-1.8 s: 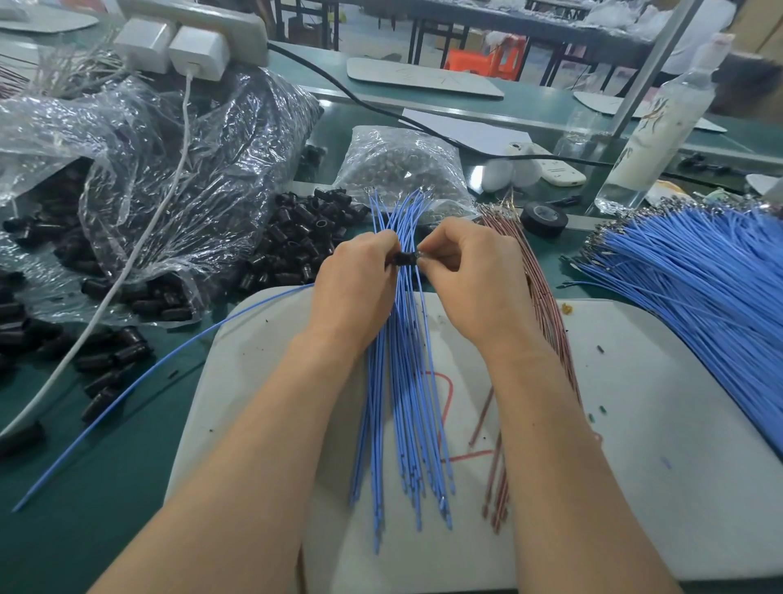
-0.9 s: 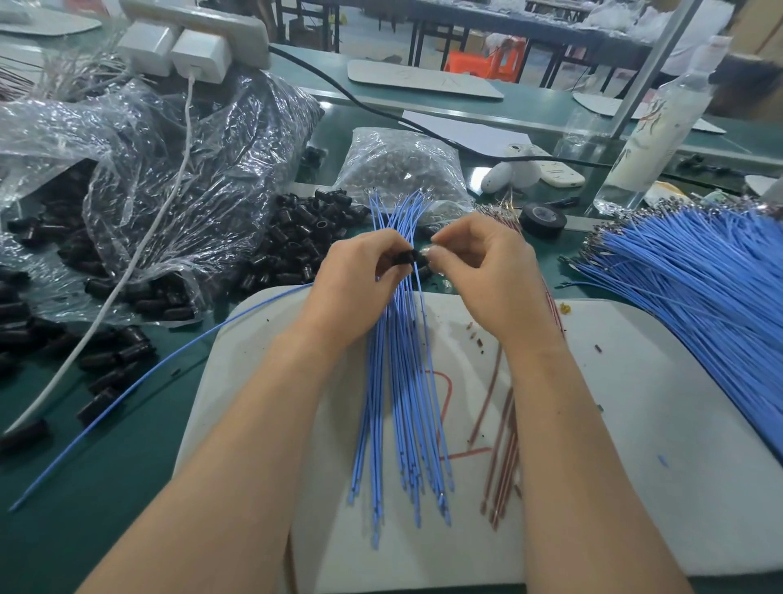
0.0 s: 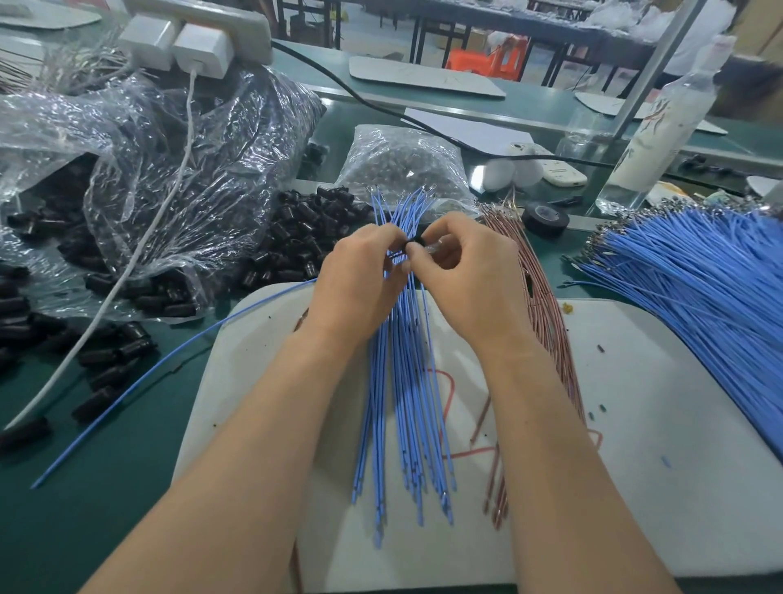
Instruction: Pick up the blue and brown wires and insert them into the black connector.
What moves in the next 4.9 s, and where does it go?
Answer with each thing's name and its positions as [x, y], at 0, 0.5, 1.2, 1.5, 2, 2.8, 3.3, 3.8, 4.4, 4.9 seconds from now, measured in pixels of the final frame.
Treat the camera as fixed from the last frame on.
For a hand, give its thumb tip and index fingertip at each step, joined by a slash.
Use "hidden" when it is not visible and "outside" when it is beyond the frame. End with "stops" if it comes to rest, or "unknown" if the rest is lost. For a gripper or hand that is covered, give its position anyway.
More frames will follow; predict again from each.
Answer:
black connector: [406, 246] [405, 250] [405, 253] [404, 253] [415, 268] [404, 190] [427, 190] [423, 242] [419, 249] [422, 258]
blue wire: [171, 354] [176, 351] [179, 350] [175, 351] [166, 352] [206, 318] [259, 277] [217, 322] [191, 333] [187, 337]
brown wire: hidden hidden hidden [294, 324] [270, 337] hidden hidden [317, 313] [291, 330] [284, 335]
left hand: [403, 255]/[405, 240] [391, 253]/[401, 252] [397, 249]/[398, 254] [399, 245]/[397, 249] [419, 272]/[423, 263] [413, 194]/[406, 190] [433, 196]/[426, 192] [418, 254]/[432, 242] [414, 255]/[428, 242] [422, 261]/[431, 249]
right hand: [410, 243]/[418, 244] [401, 255]/[417, 255] [426, 249]/[420, 246] [424, 245]/[421, 250] [434, 259]/[430, 264] [486, 243]/[467, 237] [469, 241]/[469, 230] [442, 236]/[436, 222] [440, 245]/[433, 240] [444, 252]/[437, 244]

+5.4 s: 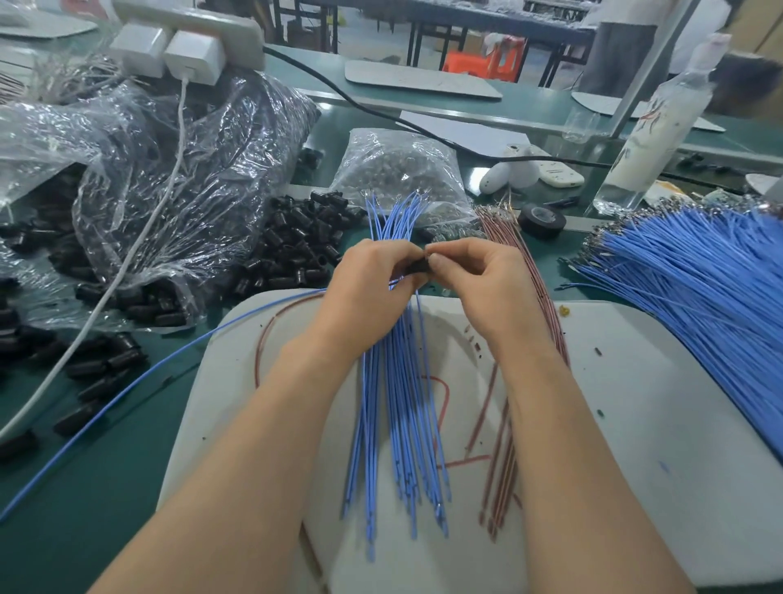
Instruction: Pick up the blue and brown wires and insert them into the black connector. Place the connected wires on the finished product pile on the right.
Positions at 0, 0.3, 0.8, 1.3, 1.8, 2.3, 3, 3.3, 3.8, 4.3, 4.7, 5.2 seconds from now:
black connector: [417, 266] [420, 264] [504, 48] [644, 181] [602, 215] [562, 248] stops
blue wire: [168, 358] [173, 368] [370, 389] [566, 411] [763, 432] [671, 387] stops
brown wire: [259, 349] [251, 362] [392, 376] [552, 388] [624, 393] [666, 396] stops
black connector: hidden hidden hidden hidden hidden hidden [431, 277] [399, 271] [376, 248] [422, 260] [402, 248] [391, 256]
blue wire: hidden hidden hidden hidden hidden hidden hidden hidden [439, 381] [553, 214] [538, 207] [543, 201]
left hand: [425, 271]/[430, 262] [425, 269]/[417, 269] [513, 74]/[494, 91] [648, 215]/[652, 213] [592, 224]/[602, 229] [234, 138]/[243, 131] [427, 267]/[432, 262] [395, 263]/[406, 262] [375, 240]/[380, 241] [418, 257]/[435, 257] [401, 251]/[409, 244] [392, 262]/[408, 249]
right hand: [432, 259]/[424, 249] [432, 253]/[430, 251] [482, 152]/[402, 165] [709, 300]/[682, 321] [602, 276]/[609, 263] [336, 256]/[325, 247] [426, 242]/[433, 265] [421, 247]/[414, 240] [412, 278]/[412, 296] [494, 216]/[493, 210] [488, 220]/[482, 224] [489, 215]/[485, 218]

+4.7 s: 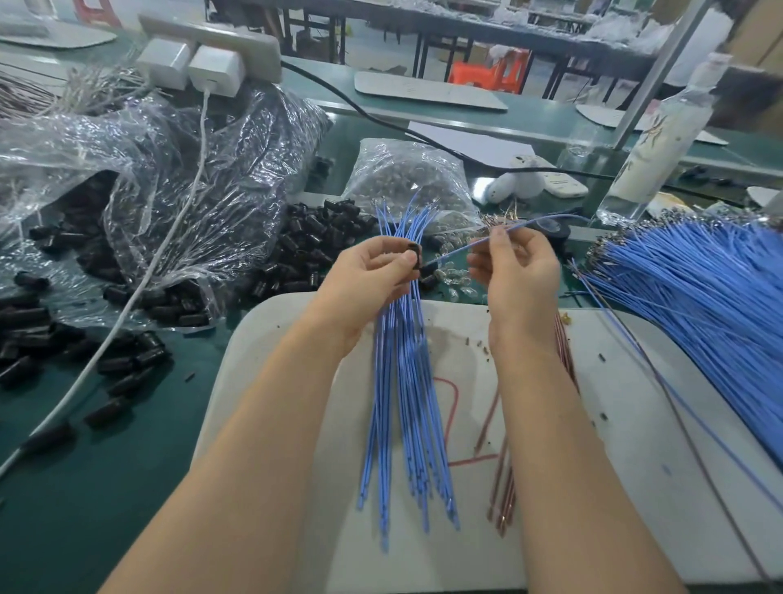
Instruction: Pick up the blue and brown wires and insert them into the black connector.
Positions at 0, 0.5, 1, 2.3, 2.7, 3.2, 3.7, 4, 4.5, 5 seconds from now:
black connector: [414, 255] [402, 263] [421, 267] [392, 232] [420, 238] [403, 239] [405, 247] [418, 247] [410, 245] [421, 250]
blue wire: [544, 218] [550, 212] [551, 216] [367, 413] [374, 431] [386, 433] [397, 430] stops
left hand: [413, 257]/[421, 251] [403, 269]/[419, 256] [412, 273]/[423, 259] [397, 244]/[406, 241] [420, 244]/[422, 244] [408, 241]/[413, 244] [411, 246]/[412, 250] [423, 253]/[419, 248] [418, 253]/[418, 253] [428, 258]/[425, 256]

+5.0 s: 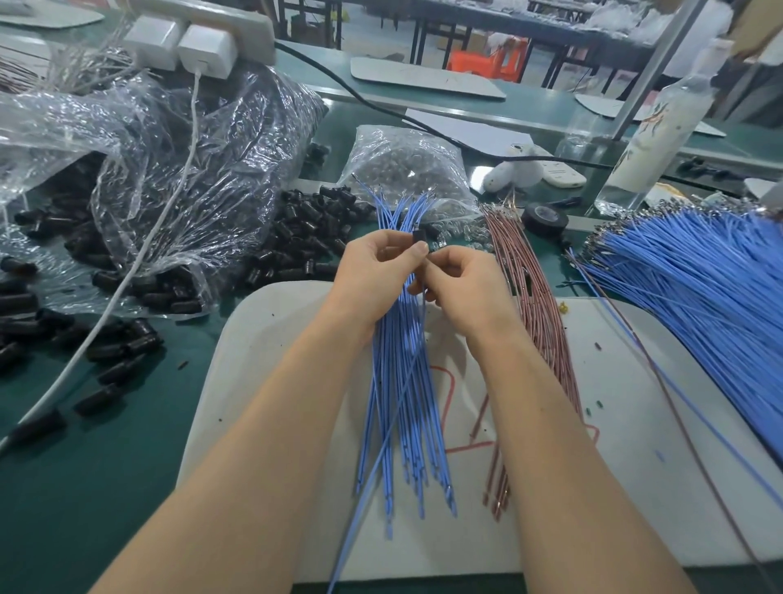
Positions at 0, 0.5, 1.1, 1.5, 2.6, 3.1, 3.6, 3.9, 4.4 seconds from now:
black connector: [418, 238] [385, 231] [386, 232] [434, 238] [429, 250] [431, 256] stops
blue wire: [391, 423] [370, 410] [369, 412] [382, 421] hidden hidden hidden hidden hidden
brown wire: hidden hidden [513, 350] [469, 314] [608, 182] [604, 175] [602, 187] [608, 198] [610, 227]
left hand: [425, 246]/[422, 243] [385, 229]/[391, 235] [385, 229]/[394, 233] [430, 236]/[441, 237] [427, 260]/[431, 254] [429, 261]/[433, 257] stops
right hand: [412, 256]/[410, 272] [425, 247]/[426, 268] [517, 275]/[508, 286] [481, 226]/[470, 203] [530, 205]/[516, 209] [502, 204]/[490, 218] [492, 205]/[479, 220] [459, 230]/[454, 236] [448, 234]/[452, 245]

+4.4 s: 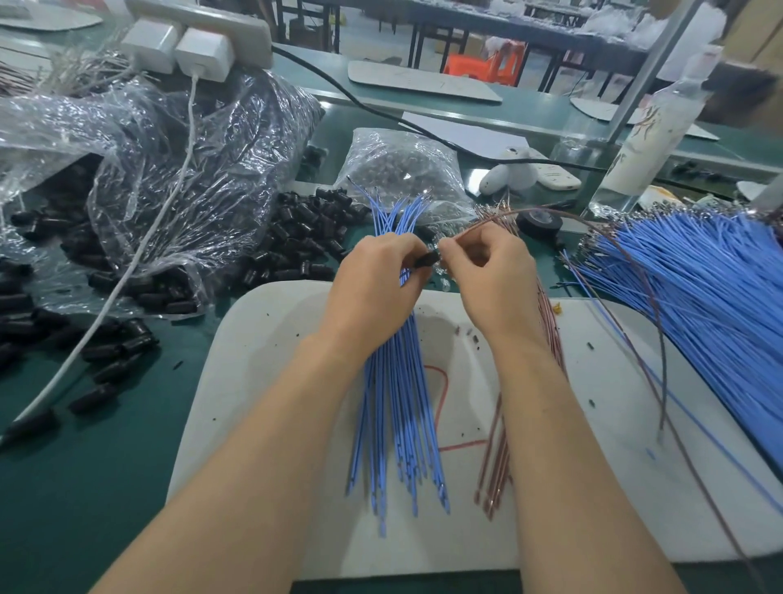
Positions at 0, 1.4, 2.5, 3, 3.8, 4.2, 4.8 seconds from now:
black connector: [426, 258] [388, 214] [391, 214] [396, 224] [399, 237] [413, 235] [404, 238]
blue wire: hidden [340, 396] [348, 380] [346, 374] [341, 401] [356, 398] [347, 400]
brown wire: [599, 229] [356, 392] [375, 407] [376, 408] [386, 421] [369, 420] [372, 419]
left hand: [428, 262]/[429, 259] [389, 223]/[389, 223] [393, 223]/[395, 224] [398, 233]/[401, 217] [396, 248]/[411, 232] [408, 243]/[426, 228] [398, 249]/[418, 232]
right hand: [441, 236]/[445, 246] [390, 242]/[393, 248] [388, 279]/[379, 293] [480, 249]/[470, 241] [458, 260]/[451, 247] [467, 254]/[458, 252] [439, 257]/[444, 246]

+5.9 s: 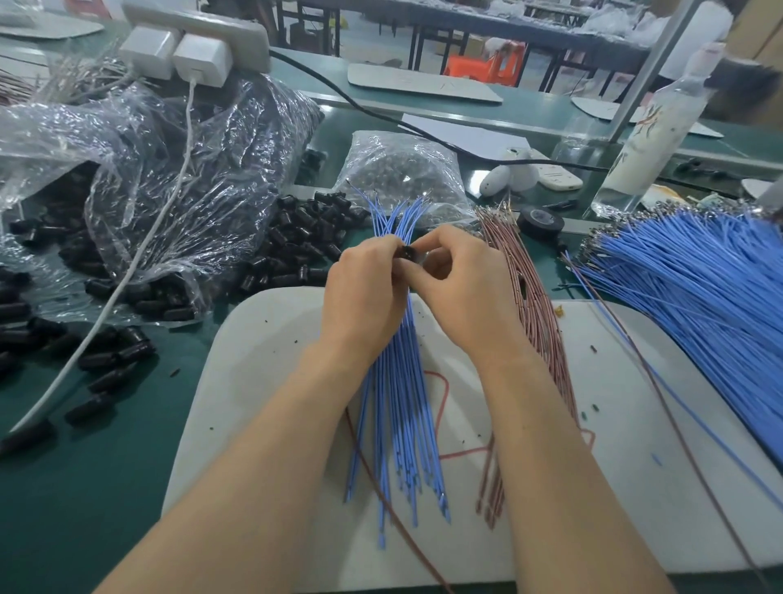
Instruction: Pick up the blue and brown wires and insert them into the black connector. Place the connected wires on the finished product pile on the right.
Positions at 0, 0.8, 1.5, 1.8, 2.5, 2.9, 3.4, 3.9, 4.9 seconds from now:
black connector: [407, 254] [410, 258] [424, 269] [422, 268] [427, 187] [545, 90] hidden hidden [565, 252]
blue wire: hidden hidden [331, 408] [330, 413] [341, 364] [729, 294] [697, 362] [680, 400] [680, 400]
brown wire: [355, 441] [353, 444] [321, 454] [317, 459] [346, 404] [744, 335] [696, 362] [668, 379] [668, 379]
black connector: hidden hidden hidden hidden hidden hidden hidden [308, 147] [344, 216]
left hand: [393, 260]/[402, 260] [403, 255]/[410, 252] [421, 274]/[430, 264] [420, 273]/[429, 264] [439, 197]/[436, 189] [559, 95]/[553, 104] [624, 267]/[624, 269] [301, 139]/[307, 125] [339, 209]/[343, 217]
right hand: [393, 260]/[407, 256] [426, 243]/[423, 244] [443, 262]/[444, 263] [436, 261]/[436, 261] [441, 205]/[393, 219] [672, 275]/[655, 269] [655, 330]/[656, 319] [364, 248]/[354, 234] [367, 295]/[398, 303]

